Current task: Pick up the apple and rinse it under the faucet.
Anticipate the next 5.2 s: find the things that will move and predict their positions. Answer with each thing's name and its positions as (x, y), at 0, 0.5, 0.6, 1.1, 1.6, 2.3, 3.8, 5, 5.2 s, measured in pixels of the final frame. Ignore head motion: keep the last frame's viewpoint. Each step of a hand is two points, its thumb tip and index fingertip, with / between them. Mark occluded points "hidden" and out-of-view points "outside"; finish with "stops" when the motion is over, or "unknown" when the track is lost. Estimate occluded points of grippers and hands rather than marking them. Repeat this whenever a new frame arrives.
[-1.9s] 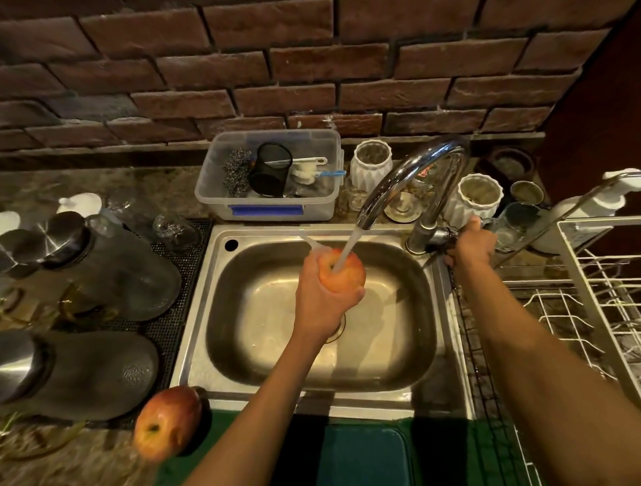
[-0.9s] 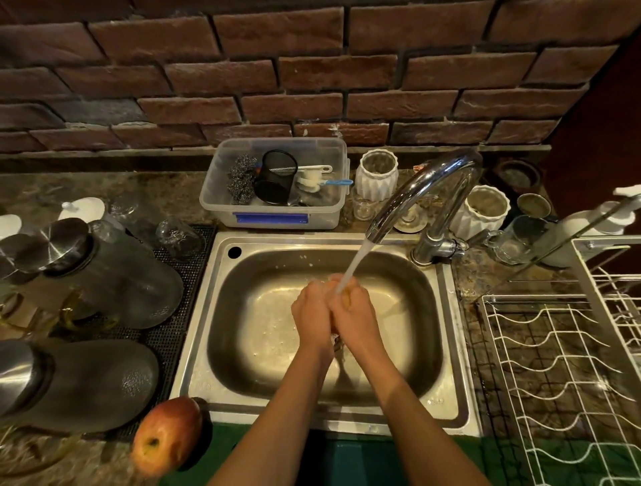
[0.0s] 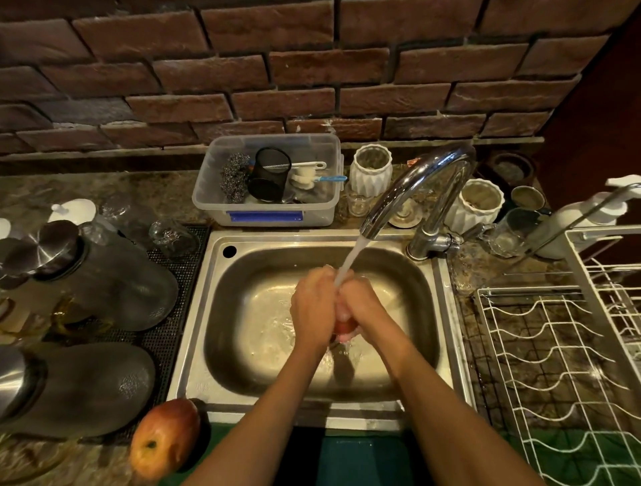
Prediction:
round red apple: (342, 314) (337, 308) (341, 321) (336, 315) (335, 317) (332, 314) (289, 410) outside outside
red-yellow apple: (165, 438) (165, 438) (165, 438) (165, 438) (165, 438) (165, 438) (165, 438) (168, 430) (176, 418)
left hand: (332, 270)/(343, 275) (319, 280)/(338, 285) (321, 289)/(336, 288) (321, 285)/(334, 291) (319, 289)/(333, 292) (318, 292)/(327, 291) (284, 387)/(289, 372) (188, 444)/(140, 417) (205, 435)/(161, 400)
right hand: (334, 275)/(324, 285) (335, 285)/(324, 286) (337, 291)/(323, 296) (327, 282)/(327, 280) (331, 285)/(320, 294) (342, 284)/(327, 284) (424, 409)/(435, 373) stops

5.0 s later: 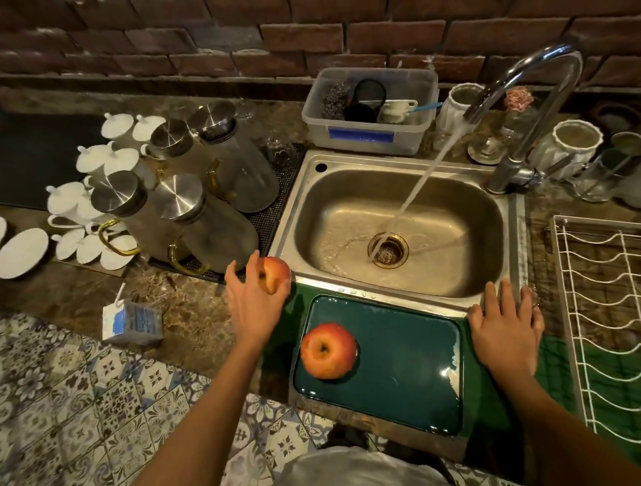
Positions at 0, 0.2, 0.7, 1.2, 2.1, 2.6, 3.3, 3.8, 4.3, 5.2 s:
red-yellow apple: (269, 276) (273, 274) (385, 204) (426, 198) (420, 196) (418, 195) (415, 195) (419, 200) (413, 188) (419, 204)
left hand: (288, 280)/(257, 255) (297, 283)/(268, 253) (408, 213)/(384, 178) (428, 170)/(432, 172) (418, 165)/(424, 175) (413, 167)/(421, 176) (403, 168)/(419, 178) (438, 172)/(412, 156) (435, 164)/(416, 157) (425, 174)/(421, 173)
right hand: (480, 306)/(493, 286) (480, 305)/(494, 286) (478, 307)/(493, 286) (451, 193)/(465, 168) (424, 170)/(422, 167) (433, 167)/(434, 163) (429, 162)/(431, 158) (440, 165)/(423, 177) (431, 165)/(427, 164) (483, 308)/(502, 287)

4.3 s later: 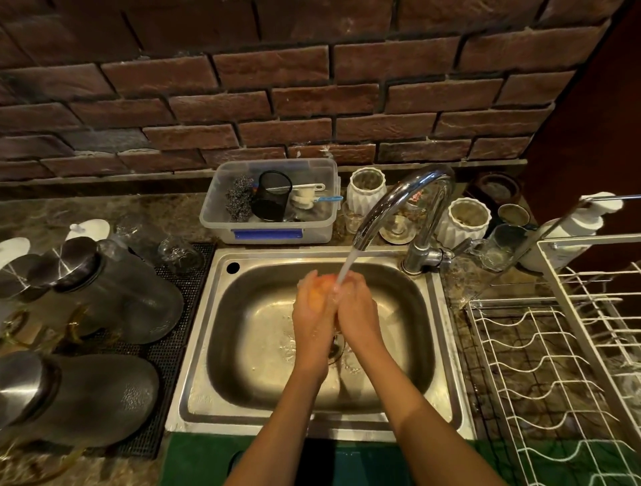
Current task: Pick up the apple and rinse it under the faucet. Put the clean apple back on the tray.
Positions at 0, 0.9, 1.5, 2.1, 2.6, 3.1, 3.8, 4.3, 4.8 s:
red-yellow apple: (327, 297) (336, 314) (333, 340) outside outside outside stops
left hand: (338, 283)/(321, 268) (333, 288)/(330, 283) (334, 317)/(328, 310) outside/(374, 485) outside outside/(338, 457) (256, 415)/(242, 383) (257, 415)/(248, 387) (256, 413)/(248, 385)
right hand: (337, 275)/(335, 270) (425, 421)/(439, 387) (431, 434)/(446, 401) (433, 433)/(448, 400) (434, 434)/(450, 403) (432, 435)/(449, 402) (432, 433)/(448, 399) (425, 384)/(430, 373) (467, 242)/(443, 244)

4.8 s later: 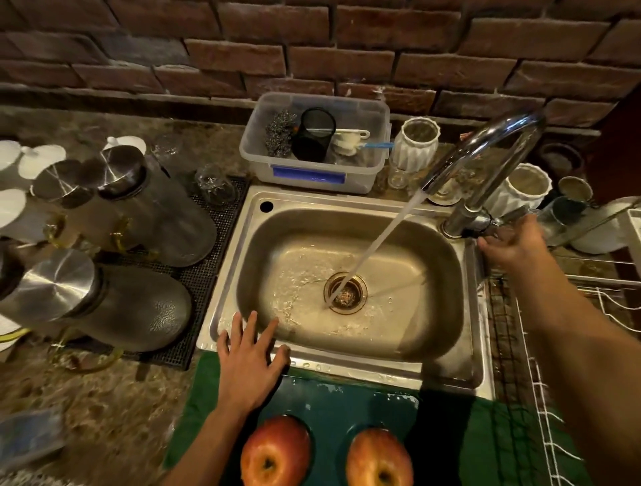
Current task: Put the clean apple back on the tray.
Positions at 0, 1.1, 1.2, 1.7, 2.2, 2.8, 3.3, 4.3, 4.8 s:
round red apple: (275, 454) (275, 454) (275, 454) (275, 454) (276, 457) (275, 411) (300, 287) outside outside
red-yellow apple: (380, 462) (380, 462) (380, 462) (380, 462) (380, 458) (400, 406) (518, 280) outside outside
dark green tray: (330, 437) (330, 437) (330, 437) (330, 437) (339, 441) (350, 393) (405, 283) outside outside
left hand: (284, 345)/(275, 319) (247, 367)/(240, 346) (243, 381)/(239, 365) (261, 452)/(251, 419) (266, 459)/(256, 432) (258, 402)/(253, 411) (256, 267)/(255, 261) outside outside
right hand: (523, 210)/(492, 210) (450, 340)/(441, 335) (444, 387)/(442, 375) (396, 452)/(405, 450) (385, 463)/(425, 432) (410, 402)/(428, 398) (592, 249)/(573, 243) outside outside

